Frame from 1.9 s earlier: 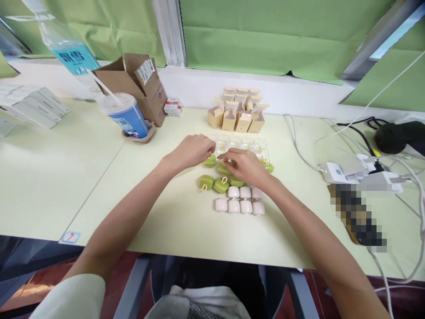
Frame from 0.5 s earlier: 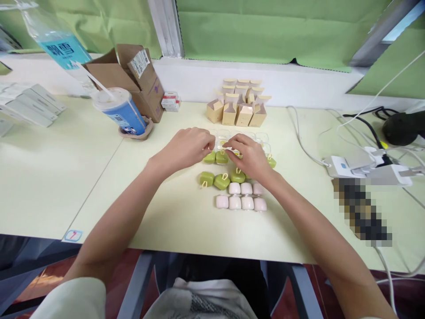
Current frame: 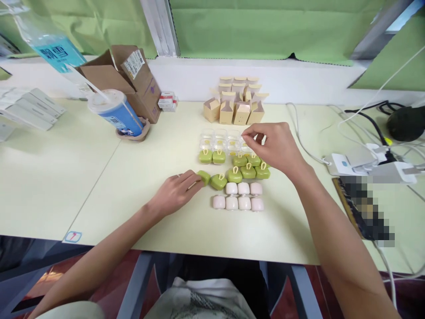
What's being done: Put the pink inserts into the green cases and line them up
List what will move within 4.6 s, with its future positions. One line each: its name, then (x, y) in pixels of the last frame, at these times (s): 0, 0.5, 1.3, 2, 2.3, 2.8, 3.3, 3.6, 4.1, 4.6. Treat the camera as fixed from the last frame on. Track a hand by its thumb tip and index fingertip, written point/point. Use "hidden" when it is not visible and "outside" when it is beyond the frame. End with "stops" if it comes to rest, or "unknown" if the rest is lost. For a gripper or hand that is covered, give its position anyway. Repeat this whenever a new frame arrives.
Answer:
green case with loop: (204, 177) (206, 168) (207, 169) hidden hidden hidden hidden (203, 172) stops
green case with loop: (218, 182) (218, 182) (218, 182) (221, 184) (218, 175) (225, 173) (225, 175) (227, 178) (227, 179) (222, 175)
pink insert: (219, 202) (219, 202) (219, 202) (236, 165) (272, 149) (263, 158) (254, 165) (250, 170) stops
left hand: (196, 183)/(202, 186) (192, 166)/(204, 169) (200, 166)/(208, 167) (218, 190)/(227, 179) (218, 177)/(226, 171) (230, 193)/(232, 162) (236, 194)/(230, 164) (231, 187)/(231, 168) (224, 190)/(229, 168) (223, 189)/(228, 162)
right hand: (247, 137)/(243, 141) (242, 144)/(238, 149) (226, 177)/(229, 184) (233, 171)/(225, 162) (270, 157)/(274, 138) (261, 168)/(265, 145) (251, 180)/(251, 161) (249, 181)/(250, 160) (249, 178)/(250, 162) (248, 177)/(251, 161)

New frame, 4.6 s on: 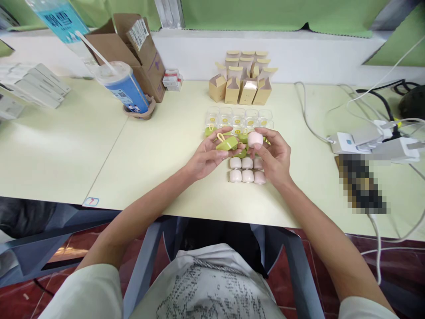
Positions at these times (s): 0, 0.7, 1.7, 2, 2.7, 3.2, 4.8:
green case with loop: (227, 144) (231, 144) (232, 155) (233, 154) (233, 152) (232, 159) (228, 151)
pink insert: (255, 139) (248, 143) (239, 150) (238, 149) (234, 152) (233, 158) (230, 150)
left hand: (228, 154)/(233, 133) (236, 160)/(231, 134) (241, 169)/(233, 148) (243, 168)/(234, 145) (240, 160)/(239, 147) (238, 163)/(239, 155) (235, 154)/(232, 146)
right hand: (252, 145)/(255, 131) (247, 152)/(247, 133) (242, 157)/(234, 138) (238, 160)/(235, 135) (240, 160)/(242, 152) (242, 165)/(242, 160) (370, 195)/(373, 190)

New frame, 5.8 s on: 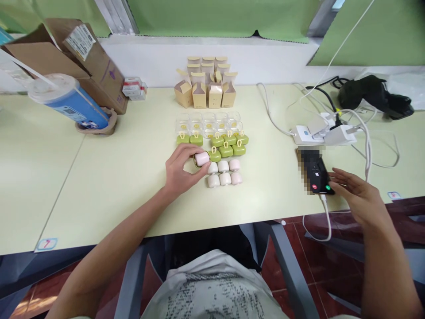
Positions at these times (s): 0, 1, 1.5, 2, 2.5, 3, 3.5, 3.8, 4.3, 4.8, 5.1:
green case with loop: (201, 159) (197, 155) (203, 155) (198, 137) (206, 139) (194, 149) (193, 151) (194, 151) (197, 151) (197, 151) hidden
green case with loop: (214, 155) (214, 155) (214, 155) (214, 155) (214, 155) hidden hidden hidden (213, 155) (212, 151) (196, 149)
pink insert: (203, 158) (199, 154) (195, 153) (191, 137) hidden hidden hidden hidden hidden hidden hidden
left hand: (207, 161)/(203, 154) (207, 160)/(201, 149) (197, 156)/(197, 146) (194, 152)/(185, 132) (174, 143)/(170, 136) (177, 141)/(175, 137) (177, 143)/(177, 138) (177, 143)/(176, 138) (173, 144)/(175, 137) (171, 143)/(171, 138) (198, 158)/(189, 138)
right hand: (326, 184)/(329, 170) (286, 171)/(283, 169) (200, 163)/(196, 142) (195, 143)/(196, 127) (207, 146)/(202, 132) (200, 151)/(192, 146) (198, 152)/(193, 150) (198, 153)/(192, 147) (205, 148)/(207, 141) (217, 143)/(215, 148) (203, 142)/(203, 146)

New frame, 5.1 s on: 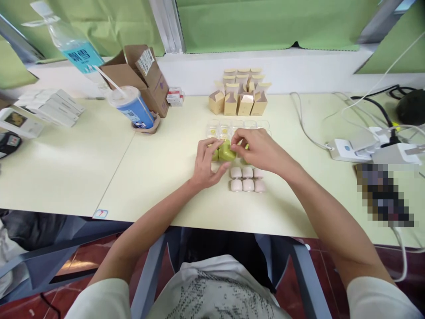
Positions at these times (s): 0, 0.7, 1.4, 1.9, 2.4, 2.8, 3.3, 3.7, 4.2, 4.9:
green case with loop: (227, 152) (215, 151) (212, 153) (216, 157) (214, 157) (215, 158) (216, 158) (218, 158) (215, 157) (219, 161)
pink insert: (236, 172) (236, 170) (222, 147) (224, 152) (222, 152) (223, 152) (224, 154) (226, 154) (223, 154) (227, 156)
left hand: (227, 161)/(222, 141) (223, 151)/(216, 138) (222, 154)/(218, 138) (225, 159)/(222, 141) (226, 157)/(221, 140) (225, 159)/(222, 143) (225, 160)/(224, 145) (225, 160)/(225, 143) (226, 158)/(222, 142) (228, 162)/(227, 144)
right hand: (233, 147)/(233, 150) (244, 170)/(240, 173) (222, 153)/(220, 143) (226, 157)/(220, 151) (222, 155)/(217, 153) (223, 156)/(219, 152) (226, 159)/(220, 155) (226, 160)/(223, 153) (223, 155)/(217, 154) (227, 160)/(224, 156)

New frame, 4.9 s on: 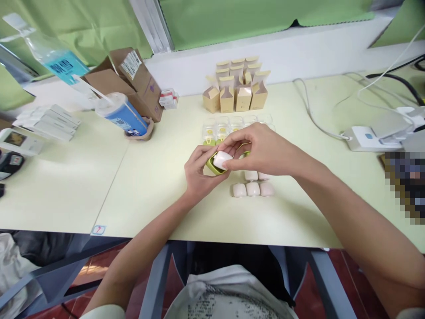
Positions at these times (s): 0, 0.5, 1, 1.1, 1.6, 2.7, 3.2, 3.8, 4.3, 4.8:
green case with loop: (216, 165) (216, 163) (213, 162) (213, 161) (214, 151) (210, 150) (214, 141) (237, 110) (215, 112) (233, 136)
pink insert: (222, 160) (224, 158) (221, 157) (220, 156) (214, 145) (212, 148) (205, 140) hidden hidden hidden
left hand: (227, 165)/(223, 145) (230, 165)/(223, 145) (228, 163)/(220, 144) (228, 163)/(219, 143) (216, 157)/(213, 136) (219, 157)/(215, 142) (206, 147)/(207, 131) (240, 104)/(233, 90) (227, 122)/(220, 104) (236, 145)/(240, 127)
right hand: (223, 165)/(220, 160) (223, 162)/(222, 159) (221, 161)/(224, 161) (219, 161)/(224, 160) (213, 148)/(221, 141) (223, 151)/(219, 147) (213, 152)/(208, 134) (233, 117)/(234, 100) (250, 130)/(244, 131) (250, 137)/(243, 135)

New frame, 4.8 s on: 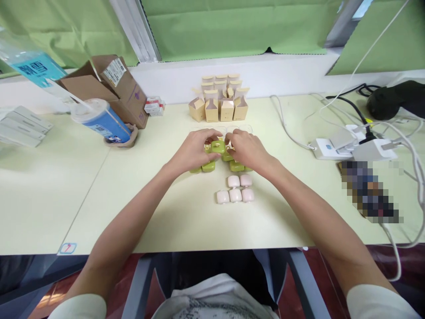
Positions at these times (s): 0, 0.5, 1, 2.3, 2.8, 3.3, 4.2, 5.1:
green case with loop: (217, 147) (217, 145) (226, 155) (220, 154) stops
green case with loop: (228, 156) (229, 156) (267, 123) (268, 156) (270, 145) (200, 122) (203, 119) (211, 125)
pink insert: (222, 197) (222, 197) (222, 197) (222, 197) (222, 197) (222, 197) (222, 109) (223, 123)
left hand: (220, 156)/(223, 139) (220, 153)/(219, 139) (224, 159)/(227, 152) (218, 147)/(220, 152) (228, 147)/(228, 137) (213, 127)/(210, 111) (217, 136)/(215, 108) (223, 138)/(220, 113)
right hand: (233, 147)/(227, 146) (236, 146)/(230, 149) (276, 113)/(276, 119) (273, 150)/(269, 149) (280, 135)/(275, 137) (226, 170)/(225, 167) (216, 124)/(222, 97) (219, 132)/(218, 120)

